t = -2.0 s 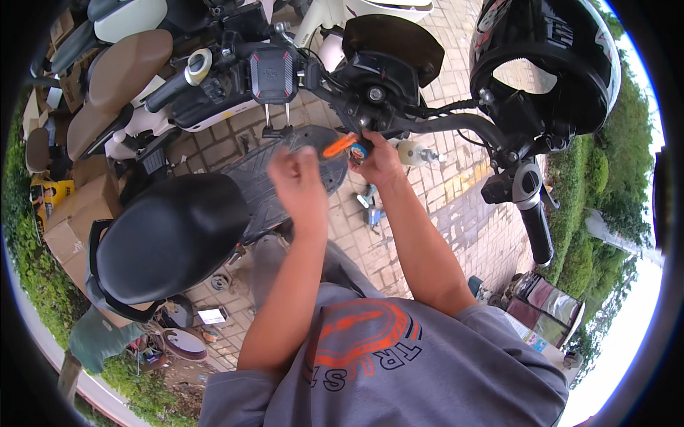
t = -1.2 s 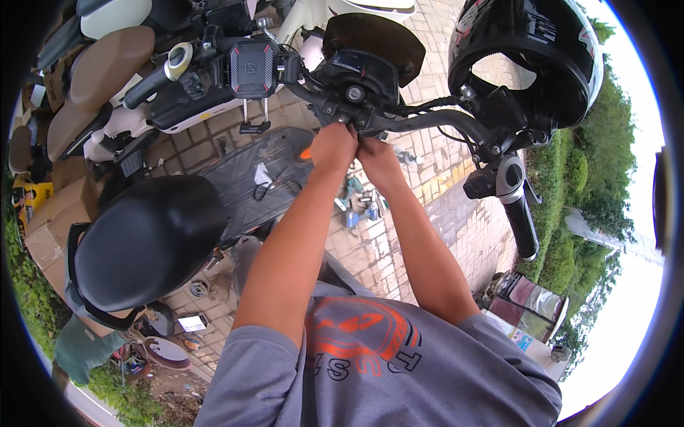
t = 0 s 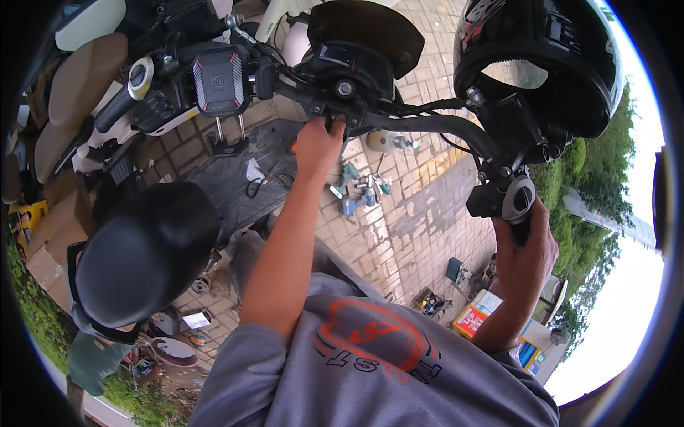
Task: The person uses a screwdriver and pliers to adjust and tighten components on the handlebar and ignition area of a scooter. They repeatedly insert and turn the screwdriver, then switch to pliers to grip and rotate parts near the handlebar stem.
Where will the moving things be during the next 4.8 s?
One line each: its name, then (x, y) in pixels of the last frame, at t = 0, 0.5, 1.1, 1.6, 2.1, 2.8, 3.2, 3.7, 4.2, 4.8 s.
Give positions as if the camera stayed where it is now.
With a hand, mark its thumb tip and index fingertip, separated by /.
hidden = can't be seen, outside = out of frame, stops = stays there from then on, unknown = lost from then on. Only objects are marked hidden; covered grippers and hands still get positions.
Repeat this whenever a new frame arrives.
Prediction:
black scooter handlebar: (341, 108) (340, 107) (362, 114) (398, 165) (428, 200) (444, 258) stops
left hand: (340, 118)/(332, 128) (337, 115)/(341, 128) (303, 132)/(299, 124) (221, 208)/(220, 203) (188, 249)/(190, 249) (315, 233)/(311, 232) (395, 249)/(391, 247) (422, 311)/(420, 308) (407, 338)/(405, 335) (401, 373)/(400, 372)
right hand: (500, 218)/(528, 194) (506, 218)/(531, 191) (490, 209)/(517, 192) (484, 197)/(504, 194) (465, 171)/(475, 163) (445, 287)/(440, 283) (331, 372)/(328, 371) (326, 359)/(326, 352) (328, 371)/(327, 368) (345, 391)/(342, 389)

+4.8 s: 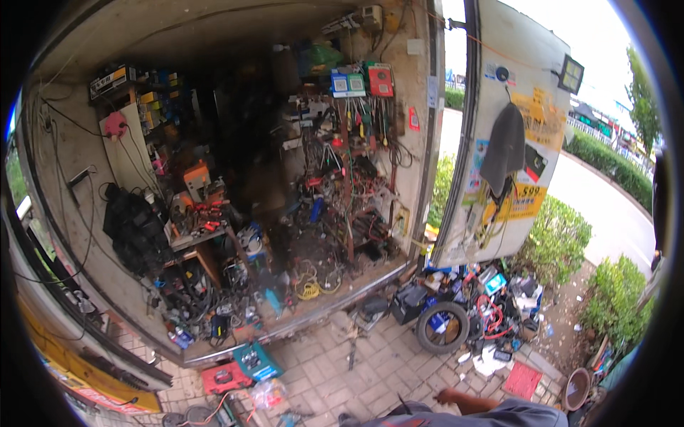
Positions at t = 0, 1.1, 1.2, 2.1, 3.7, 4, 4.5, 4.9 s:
long silver hex key: hidden hidden hidden hidden (434, 354) (480, 422) hidden hidden
left hand: (290, 409)/(292, 411) (274, 333)/(276, 335) (268, 328)/(270, 330) (252, 321)/(255, 322) (409, 349)/(405, 353) (458, 417)/(453, 419) unknown
right hand: (430, 398)/(435, 402) (322, 168)/(330, 165) (324, 167)/(329, 166) (334, 166)/(339, 166) (422, 358)/(416, 355) (469, 422)/(464, 421) unknown

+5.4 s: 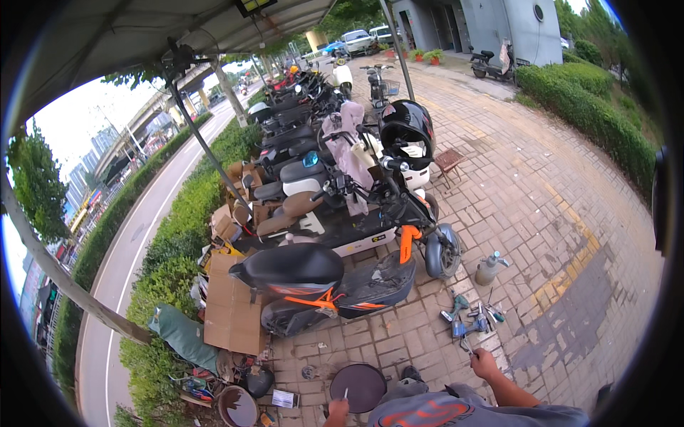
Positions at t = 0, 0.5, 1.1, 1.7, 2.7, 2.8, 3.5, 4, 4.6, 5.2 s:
long silver hex key: (469, 348) (424, 267) (386, 211) (378, 218) (388, 215) (387, 214) hidden hidden (380, 220) hidden
silver L-shaped hex key: (345, 396) (312, 276) (285, 263) (285, 254) stops
left hand: (347, 397)/(347, 401) (310, 286)/(310, 289) (282, 271)/(281, 272) (348, 223)/(348, 226) (379, 209)/(382, 212) (379, 209)/(382, 212) (376, 209)/(375, 210) (378, 214)/(377, 214) (381, 208)/(381, 212) (385, 208)/(386, 207)
right hand: (472, 356)/(472, 355) (428, 270)/(428, 276) (386, 218)/(382, 224) (375, 221)/(370, 224) (388, 214)/(390, 217) (388, 214)/(391, 216) (358, 226)/(362, 226) (362, 226)/(363, 227) (380, 226)/(382, 228) (368, 223)/(370, 224)

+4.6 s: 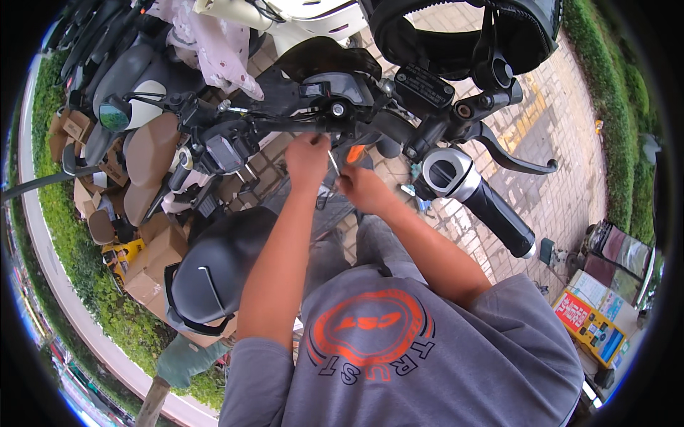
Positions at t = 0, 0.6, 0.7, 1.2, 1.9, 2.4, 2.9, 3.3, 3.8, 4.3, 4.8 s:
long silver hex key: (335, 164) hidden hidden hidden hidden (367, 150) (319, 160) (318, 151) (312, 140) (303, 135) (300, 141)
left hand: (327, 137)/(326, 141) (340, 143)/(339, 135) (337, 143)/(338, 135) (334, 143)/(339, 134) (346, 136)/(343, 144) (341, 132)/(349, 134) (305, 177)/(304, 165) (311, 165)/(307, 149) (305, 135)/(319, 126) (315, 132)/(320, 147) (309, 121)/(330, 124)
right hand: (341, 181)/(344, 179) (307, 169)/(308, 164) (300, 163)/(301, 158) (304, 154)/(304, 151) (338, 172)/(340, 172) (381, 161)/(384, 157) (339, 137)/(330, 143) (343, 130)/(333, 135) (344, 127)/(331, 131) (342, 130)/(331, 140) (344, 124)/(331, 129)

